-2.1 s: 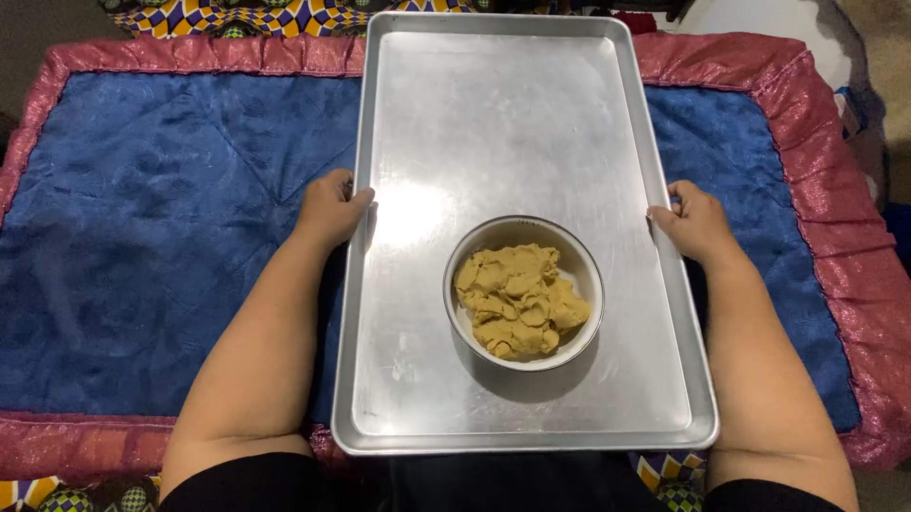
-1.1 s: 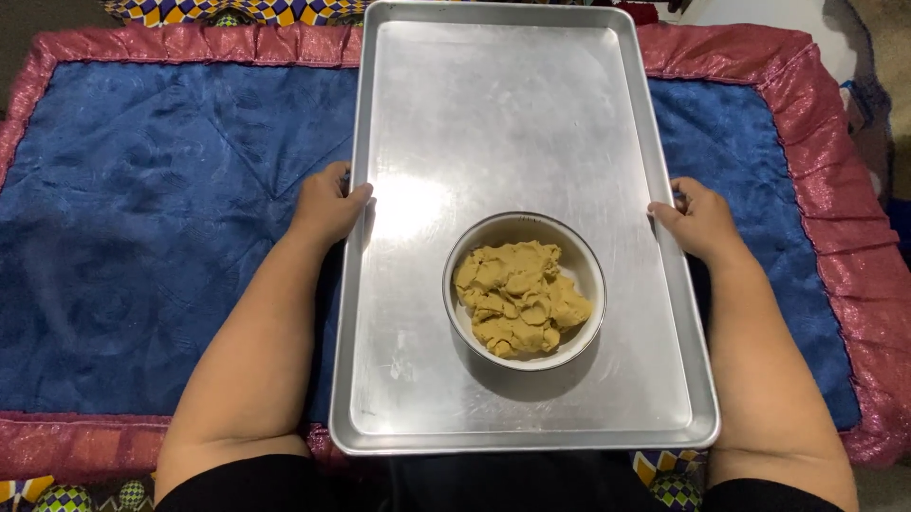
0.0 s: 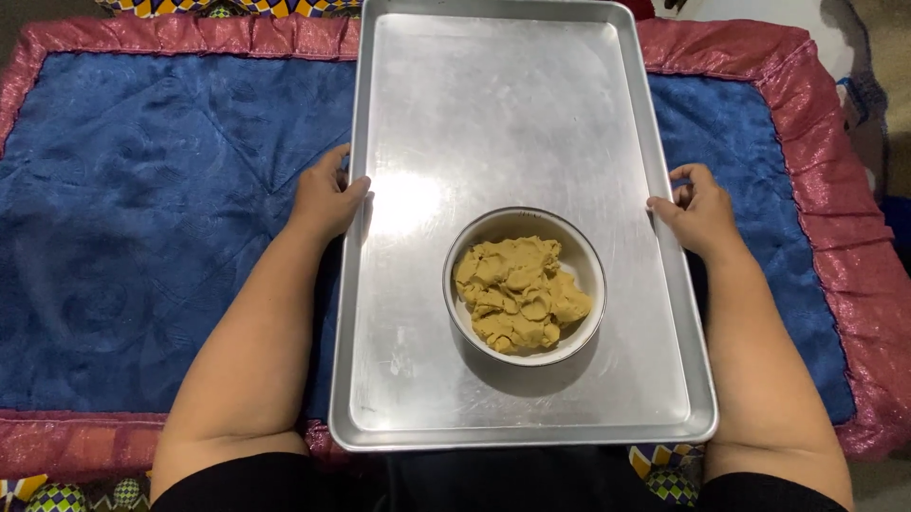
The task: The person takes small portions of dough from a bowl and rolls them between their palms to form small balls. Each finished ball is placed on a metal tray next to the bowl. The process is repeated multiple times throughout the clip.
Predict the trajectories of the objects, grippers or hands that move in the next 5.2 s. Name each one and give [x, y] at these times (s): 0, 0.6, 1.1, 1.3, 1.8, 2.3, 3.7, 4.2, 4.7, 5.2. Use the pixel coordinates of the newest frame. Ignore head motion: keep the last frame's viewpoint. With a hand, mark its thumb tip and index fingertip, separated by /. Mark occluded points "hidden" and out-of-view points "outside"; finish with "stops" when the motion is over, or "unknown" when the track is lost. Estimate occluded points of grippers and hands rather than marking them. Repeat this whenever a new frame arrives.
right hand: [654, 206]/[671, 184] [656, 204]/[670, 181] [655, 197]/[683, 163] [626, 249]/[638, 221] [526, 345]/[527, 338] [529, 342]/[507, 347] [540, 311]/[528, 283] [648, 200]/[671, 171] [659, 192]/[674, 175] [658, 193]/[674, 174]

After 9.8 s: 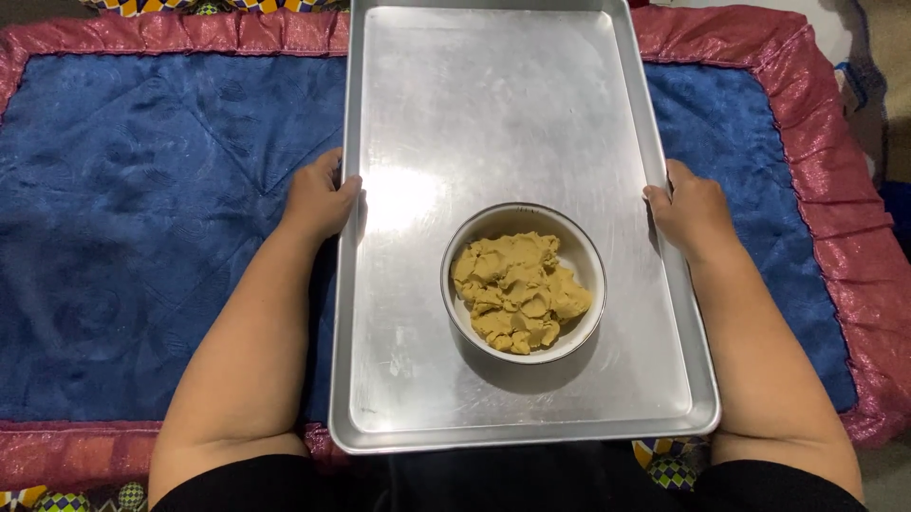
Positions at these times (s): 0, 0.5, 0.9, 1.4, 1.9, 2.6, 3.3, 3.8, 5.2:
small ball of yellow dough: hidden hidden hidden [554, 285] [526, 277] [486, 266] hidden hidden [530, 274]
left hand: [357, 182]/[345, 158] [356, 188]/[343, 160] [425, 212]/[405, 167] [535, 221]/[531, 194] [479, 216]/[528, 202] [464, 196]/[521, 185] [423, 226]/[524, 225] [455, 239]/[529, 238] [453, 213]/[569, 228]
right hand: [653, 190]/[668, 169] [649, 192]/[667, 171] [567, 348]/[560, 314] [561, 299]/[553, 276] [529, 288]/[510, 270] [556, 305]/[536, 292] [475, 252]/[518, 158] [434, 359]/[471, 266] [496, 298]/[550, 153]

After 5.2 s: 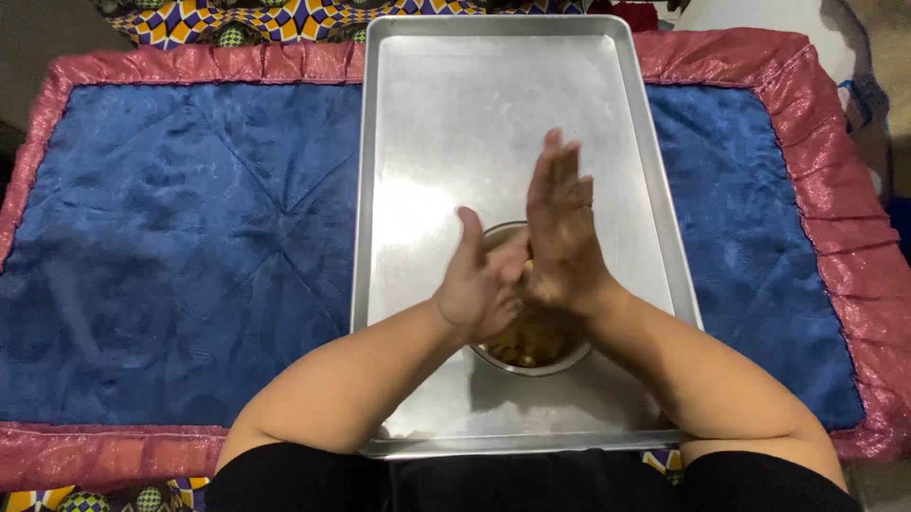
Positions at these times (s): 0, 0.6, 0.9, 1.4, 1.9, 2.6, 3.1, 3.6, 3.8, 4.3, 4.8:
left hand: [456, 210]/[565, 225] [456, 202]/[556, 214] [487, 221]/[547, 193] [476, 242]/[560, 230] [451, 307]/[569, 315] [463, 299]/[567, 306] [473, 345]/[550, 324] [462, 311]/[579, 328] [512, 337]/[569, 303] [504, 347]/[591, 364] [480, 323]/[592, 354]
right hand: [497, 287]/[545, 153] [452, 396]/[438, 278] [462, 339]/[485, 240] [470, 426]/[456, 309] [496, 485]/[486, 362] [487, 441]/[502, 303] [469, 469]/[465, 331] outside/[469, 405] [496, 434]/[512, 316] outside/[458, 409] outside/[475, 419]

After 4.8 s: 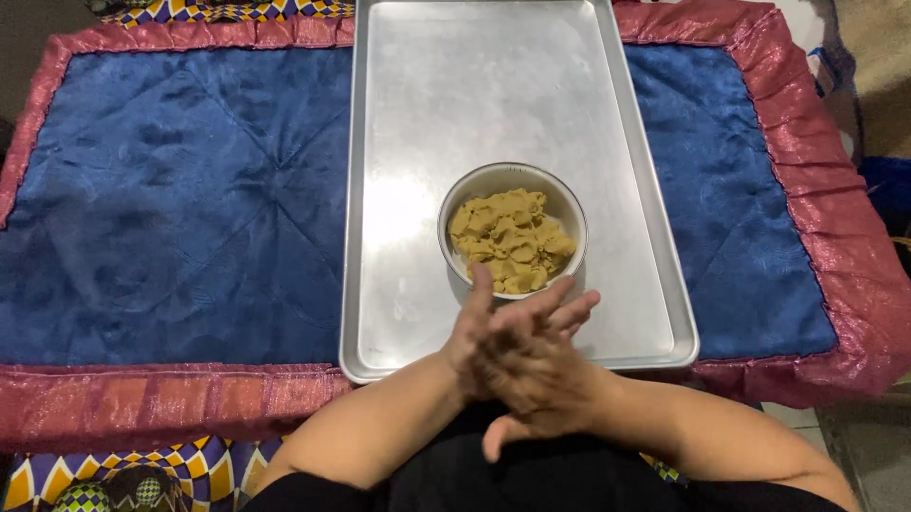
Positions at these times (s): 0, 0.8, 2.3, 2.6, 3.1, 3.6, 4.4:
small ball of yellow dough: hidden hidden [531, 339] [530, 332] [526, 317] [523, 303] hidden
left hand: [470, 261]/[577, 285] [462, 260]/[573, 279] [471, 251]/[574, 291] [496, 253]/[569, 254] [454, 236]/[567, 246] [433, 237]/[553, 259] [446, 233]/[546, 247]
right hand: [487, 458]/[465, 354] [489, 448]/[465, 335] [508, 380]/[515, 274] [470, 422]/[469, 313] [479, 425]/[457, 331] [511, 360]/[520, 223] [476, 422]/[458, 317]

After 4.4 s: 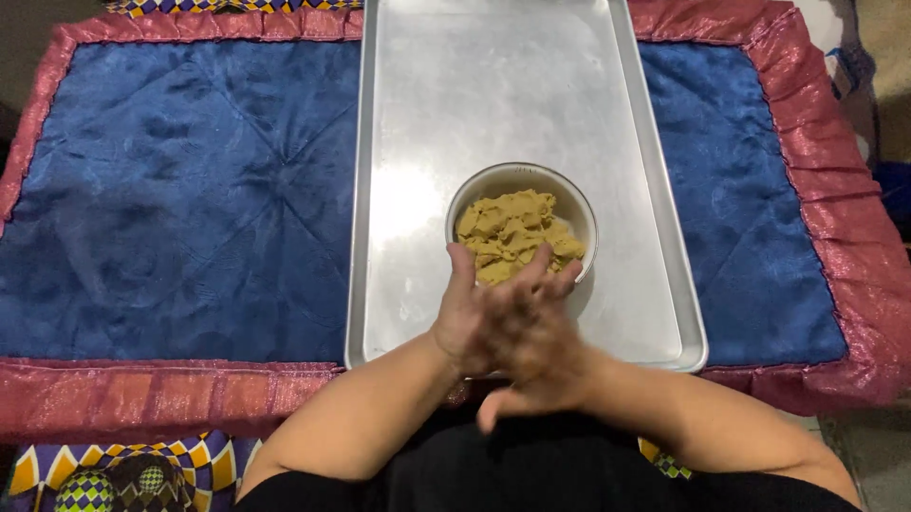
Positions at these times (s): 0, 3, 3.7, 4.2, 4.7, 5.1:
left hand: [450, 235]/[551, 251] [476, 245]/[584, 289] [490, 242]/[573, 250] [477, 239]/[576, 262] [470, 236]/[570, 264] [466, 243]/[567, 254]
right hand: [479, 427]/[462, 321] [500, 405]/[507, 285] [473, 404]/[481, 275] [480, 421]/[470, 296] [496, 374]/[496, 260] [533, 353]/[519, 329]

